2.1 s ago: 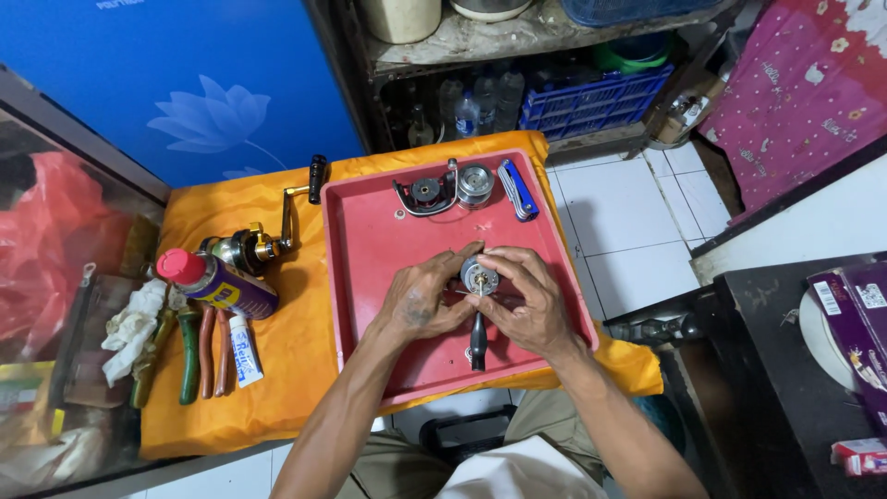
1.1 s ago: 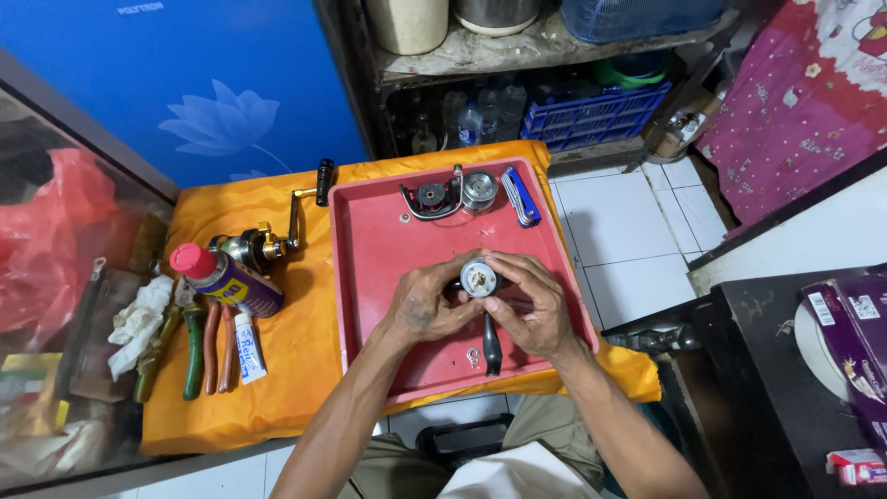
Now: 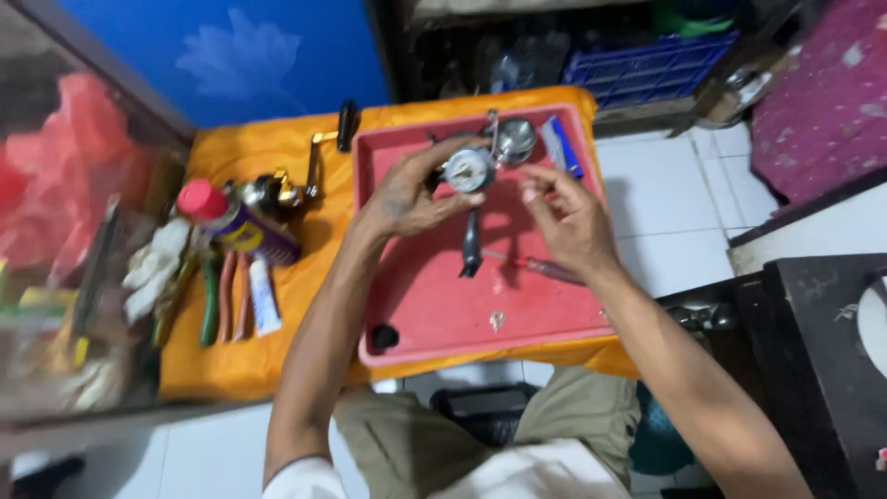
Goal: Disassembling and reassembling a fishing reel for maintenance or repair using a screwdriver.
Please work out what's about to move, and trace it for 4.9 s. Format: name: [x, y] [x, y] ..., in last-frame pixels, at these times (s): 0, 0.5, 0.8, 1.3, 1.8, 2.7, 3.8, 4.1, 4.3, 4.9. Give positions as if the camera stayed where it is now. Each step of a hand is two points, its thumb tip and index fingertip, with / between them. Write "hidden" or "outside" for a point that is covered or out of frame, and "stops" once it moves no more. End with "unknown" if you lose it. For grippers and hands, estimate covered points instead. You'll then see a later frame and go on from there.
fishing reel body with black stem: [468, 179] [457, 200] [445, 190] [458, 207] stops
screwdriver with red grip: [532, 265] [515, 262] [517, 225] [547, 203] [532, 203] [536, 279] [516, 275] [517, 277] [550, 232] [550, 265]
left hand: [483, 200]/[482, 141] [470, 218]/[474, 166] [460, 207]/[461, 160] [470, 224]/[472, 179] [471, 227]/[474, 181] [466, 228]/[468, 178] [458, 230]/[466, 186] [460, 230]/[467, 192] stops
right hand: [528, 193]/[524, 168] [492, 273]/[495, 259] [509, 222]/[501, 219] [541, 184]/[530, 170] [531, 205]/[515, 191] [528, 289]/[533, 279] [522, 276]/[518, 270] [520, 281]/[514, 271] [552, 235]/[543, 230] [548, 290]/[549, 263]

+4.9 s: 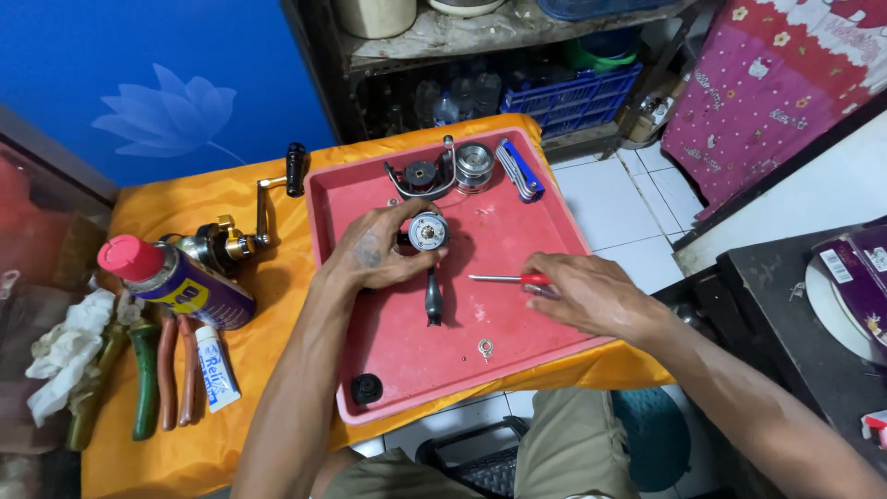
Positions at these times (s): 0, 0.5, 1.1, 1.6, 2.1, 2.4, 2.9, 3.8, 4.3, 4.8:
screwdriver with red grip: [535, 280] [567, 250] [482, 148] [476, 183] [471, 187] [474, 187] [480, 184] [480, 202] stops
right hand: [535, 307]/[530, 280] [557, 266]/[562, 236] [466, 161]/[455, 177] [443, 213]/[447, 197] [441, 221]/[440, 206] [442, 217]/[443, 205] [446, 216]/[447, 205] [442, 225]/[444, 214] stops

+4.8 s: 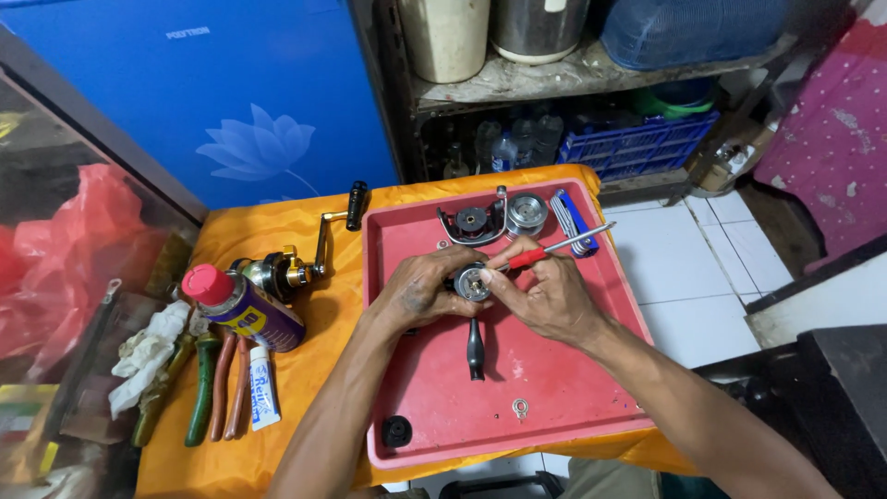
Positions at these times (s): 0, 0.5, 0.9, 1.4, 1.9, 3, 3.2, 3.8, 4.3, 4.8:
screwdriver with red grip: [527, 258] [530, 256] [532, 259] [549, 261] [541, 270] [523, 314] [530, 312] [528, 306] [539, 283] [534, 282]
right hand: [488, 275]/[492, 266] [491, 275]/[492, 266] [491, 274]/[493, 266] [499, 264]/[504, 261] [501, 276]/[505, 274] [489, 296]/[487, 294] [496, 294]/[497, 295] [495, 289]/[496, 290] [499, 280]/[505, 278] [494, 284]/[497, 280]

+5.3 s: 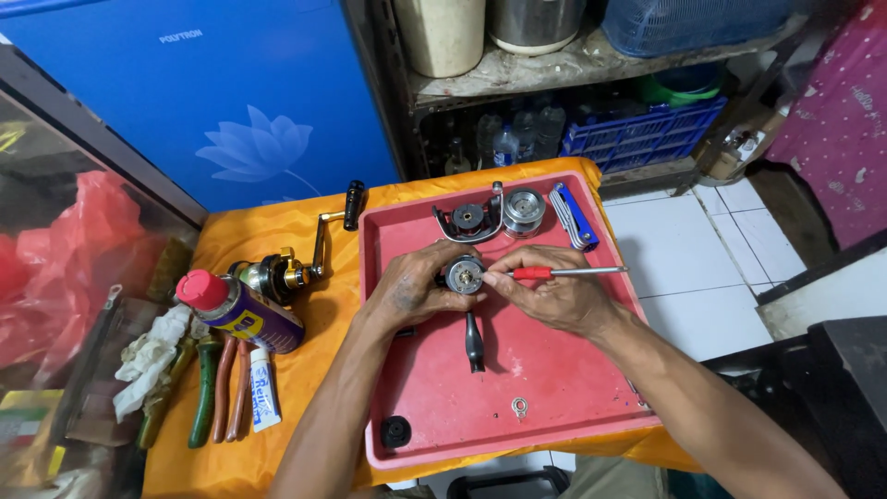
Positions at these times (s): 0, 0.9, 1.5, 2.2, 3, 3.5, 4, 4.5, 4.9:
screwdriver with red grip: [532, 273] [521, 297] [515, 315] [522, 315] [508, 318] [518, 314] [532, 300] [532, 297] [527, 303]
right hand: [490, 272]/[492, 274] [478, 290]/[488, 291] [477, 298]/[470, 296] [485, 298]/[487, 290] [472, 295]/[478, 290] [480, 290]/[485, 290] [483, 289]/[484, 287] stops

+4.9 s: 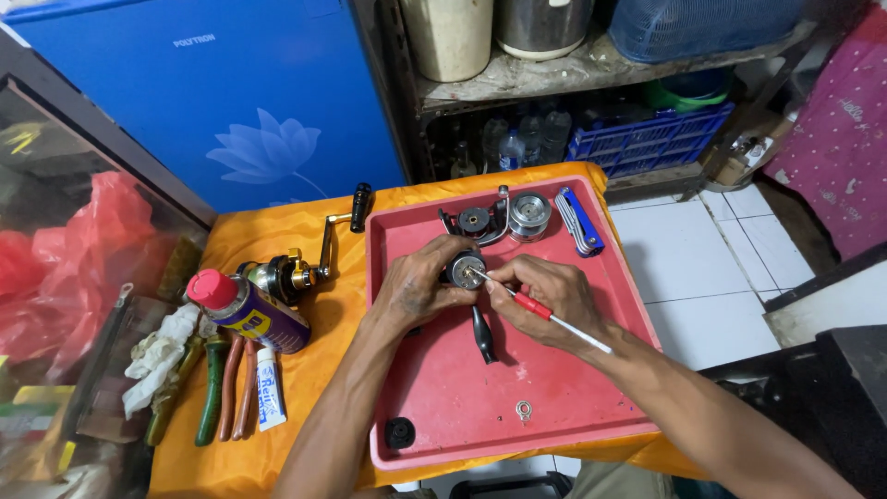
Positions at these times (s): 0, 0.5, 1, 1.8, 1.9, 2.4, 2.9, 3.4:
screwdriver with red grip: [534, 306] [550, 287] [556, 286] [547, 282] [555, 269] [550, 245] [514, 205] [510, 224]
left hand: [481, 296]/[477, 247] [485, 292]/[475, 250] [486, 293]/[477, 251] [484, 298]/[480, 251] [483, 296]/[479, 252] [494, 312]/[487, 269] [490, 310]/[481, 273] [493, 308]/[480, 274]
right hand: [493, 289]/[493, 286] [500, 279]/[504, 286] [504, 280]/[505, 285] [498, 290]/[490, 280] [503, 278]/[497, 268] [511, 249]/[497, 250] [482, 219]/[482, 237] [477, 239]/[484, 264]

